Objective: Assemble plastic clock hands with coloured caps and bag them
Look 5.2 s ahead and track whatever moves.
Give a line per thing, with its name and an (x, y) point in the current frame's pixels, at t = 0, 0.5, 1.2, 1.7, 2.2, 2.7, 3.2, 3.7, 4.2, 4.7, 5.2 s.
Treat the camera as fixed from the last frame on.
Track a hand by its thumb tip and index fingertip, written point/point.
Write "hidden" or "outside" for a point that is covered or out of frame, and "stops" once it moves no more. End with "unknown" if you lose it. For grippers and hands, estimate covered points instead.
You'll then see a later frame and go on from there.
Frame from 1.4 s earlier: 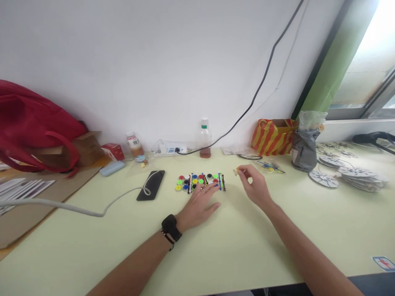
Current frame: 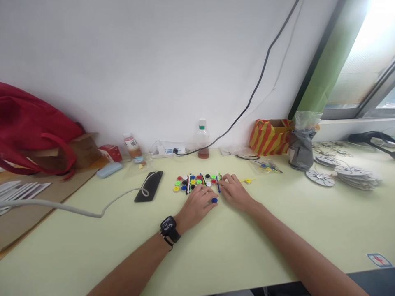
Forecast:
blue cap: (214, 201) (207, 190) (207, 187) (210, 190) (211, 191) (212, 189) (213, 189) (213, 190) (223, 184) (241, 187) (242, 182)
blue clock hand: (218, 184) (216, 195) (214, 187) (209, 191) (209, 193) (214, 194) (214, 192) (214, 190) (222, 184) (239, 185) (242, 181)
left hand: (217, 204)/(220, 200) (210, 191)/(212, 188) (212, 194)/(211, 183) (213, 194)/(213, 187) (214, 197)/(213, 192) (214, 194)/(212, 189) (213, 193)/(211, 188) (214, 194)/(212, 189) (212, 192)/(210, 187) (212, 197)/(214, 184) (214, 201)/(216, 197)
right hand: (222, 188)/(216, 186) (220, 194)/(218, 196) (219, 186)/(216, 188) (216, 189)/(213, 186) (217, 187)/(215, 186) (220, 185)/(216, 178) (221, 184)/(228, 198) (216, 191)/(215, 191) (225, 183)/(224, 183) (246, 189)/(246, 191) (233, 182)/(228, 177)

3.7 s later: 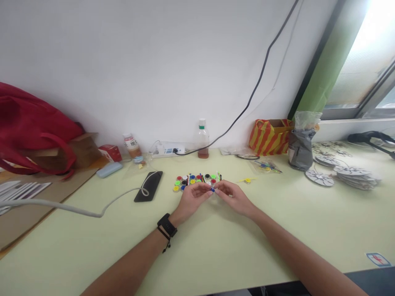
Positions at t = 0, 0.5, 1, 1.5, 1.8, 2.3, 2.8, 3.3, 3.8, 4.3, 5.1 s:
blue cap: (213, 190) (222, 183) (240, 187) (241, 182) (242, 178) stops
blue clock hand: (214, 190) (222, 183) (238, 184) (241, 180) stops
white cap: hidden hidden hidden (212, 189) (213, 198) (214, 196) (212, 193) (208, 191) (207, 189) stops
white clock hand: hidden hidden hidden hidden hidden hidden hidden (219, 186) (220, 188) (225, 193) (214, 181)
left hand: (213, 194)/(211, 189) (211, 191)/(210, 186) (211, 197)/(213, 184) (214, 201)/(216, 197) (214, 200)/(217, 199) (214, 199)/(217, 198) (212, 196)/(216, 191) (209, 193)/(210, 191) (210, 192)/(210, 189) (209, 188)/(209, 186) (212, 192)/(210, 185)
right hand: (216, 191)/(214, 191) (224, 183)/(224, 183) (245, 189)/(246, 191) (233, 181)/(228, 177) (222, 189)/(218, 183) (223, 188)/(219, 180) (221, 188)/(215, 183) (222, 190)/(218, 191) (222, 192)/(220, 195) (223, 188)/(224, 190) (219, 185)/(213, 181)

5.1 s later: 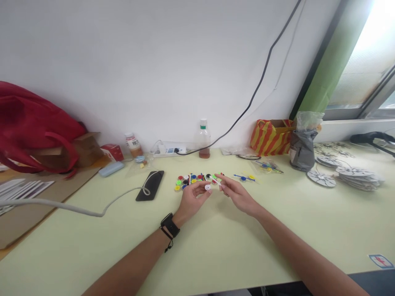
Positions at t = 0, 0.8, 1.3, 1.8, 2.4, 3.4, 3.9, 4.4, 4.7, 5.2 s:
white cap: (208, 187) (213, 191) (214, 193) (214, 189) (214, 189) (216, 191) (241, 176) (238, 176) hidden hidden
white clock hand: (215, 181) (209, 193) (215, 193) (216, 193) (216, 193) (218, 193) (239, 177) (237, 176) hidden hidden
red cap: (214, 181) (214, 181) (214, 181) (214, 181) (214, 181) (214, 181) (214, 181) (217, 183) (218, 188) (218, 199)
red clock hand: (223, 178) (223, 178) (223, 178) (223, 178) (223, 178) (223, 178) (223, 178) (223, 178) (222, 178) (224, 187)
left hand: (213, 192)/(211, 185) (215, 196)/(216, 188) (216, 197)/(218, 193) (215, 193)/(214, 188) (215, 192)/(213, 186) (217, 197)/(215, 192) (217, 201)/(219, 186) (223, 213)/(223, 188) (218, 202)/(222, 189) (219, 203)/(220, 201)
right hand: (221, 185)/(215, 181) (219, 190)/(218, 186) (218, 188)/(217, 186) (222, 185)/(218, 179) (221, 184)/(229, 197) (216, 192)/(216, 192) (242, 177)/(242, 181) (241, 180)/(237, 179) (225, 186)/(221, 183) (227, 186)/(224, 189)

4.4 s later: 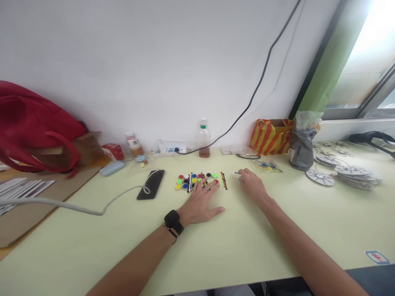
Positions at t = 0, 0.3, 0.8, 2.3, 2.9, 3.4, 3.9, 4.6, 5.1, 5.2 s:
red cap: (217, 182) (218, 187) (218, 197) (207, 185) (212, 189) (214, 191) (215, 190) (215, 188) (217, 188) (225, 183)
red clock hand: (223, 180) (222, 177) (224, 186) (222, 174) (212, 189) (215, 191) (218, 191) (216, 188) (218, 187) (225, 183)
left hand: (223, 211)/(223, 187) (218, 200)/(222, 188) (219, 202)/(220, 199) (214, 190)/(212, 182) (216, 193)/(218, 187) (217, 195)/(217, 192) (217, 194)/(215, 189) (215, 191)/(212, 187) (217, 193)/(214, 187) (215, 190)/(213, 186)
right hand: (240, 179)/(237, 178) (225, 185)/(221, 182) (227, 185)/(224, 188) (227, 177)/(226, 178) (217, 190)/(218, 188) (219, 186)/(218, 186) (223, 185)/(219, 178) (218, 188)/(219, 193) (218, 188)/(219, 190) (223, 181)/(225, 183)

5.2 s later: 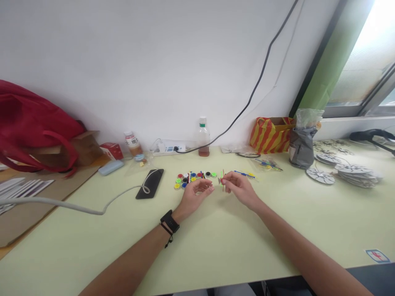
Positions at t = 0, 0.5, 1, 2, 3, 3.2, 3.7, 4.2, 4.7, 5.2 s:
red cap: (224, 182) hidden hidden (243, 178) stops
red clock hand: (224, 182) (233, 185) (234, 183) (245, 179) stops
green cap: (214, 173) (214, 173) (214, 173) (214, 173) (214, 173) (214, 173) (214, 173) (218, 199) (215, 197) (212, 188)
green clock hand: hidden (221, 182) (221, 182) hidden hidden hidden hidden (221, 196) (222, 184) (211, 189)
left hand: (214, 189)/(212, 185) (213, 188)/(212, 189) (213, 189)/(213, 190) (214, 190)/(214, 191) (206, 181)/(207, 179) (206, 183)/(208, 179) (207, 186)/(208, 180) (218, 202)/(218, 194) (217, 200)/(217, 196) (217, 196)/(215, 185)
right hand: (223, 180)/(224, 182) (238, 189)/(241, 192) (238, 187)/(239, 190) (223, 189)/(219, 191) (228, 183)/(220, 184) (228, 184)/(220, 182) (226, 185)/(221, 184) (223, 191)/(234, 194) (222, 181)/(224, 187) (219, 187)/(218, 188)

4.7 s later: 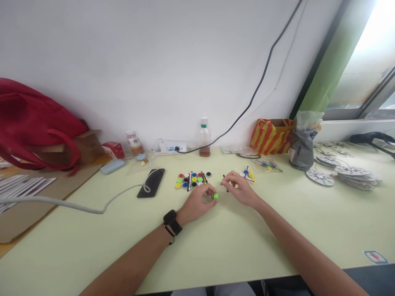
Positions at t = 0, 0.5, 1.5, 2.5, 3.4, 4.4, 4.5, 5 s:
green cap: (215, 197) (212, 187) stops
green clock hand: (223, 184) (212, 189) (216, 190) (217, 194) (217, 189) stops
left hand: (218, 200)/(217, 196) (218, 195)/(215, 185) (216, 195)/(215, 193) (215, 191)/(215, 187) (216, 191)/(214, 187) (213, 187)/(209, 186) stops
right hand: (222, 181)/(224, 187) (219, 187)/(218, 187) (218, 188)/(218, 189) (225, 184)/(223, 168) (220, 187)/(218, 181) (219, 186)/(226, 197) (218, 188)/(221, 192) (219, 189)/(220, 169)

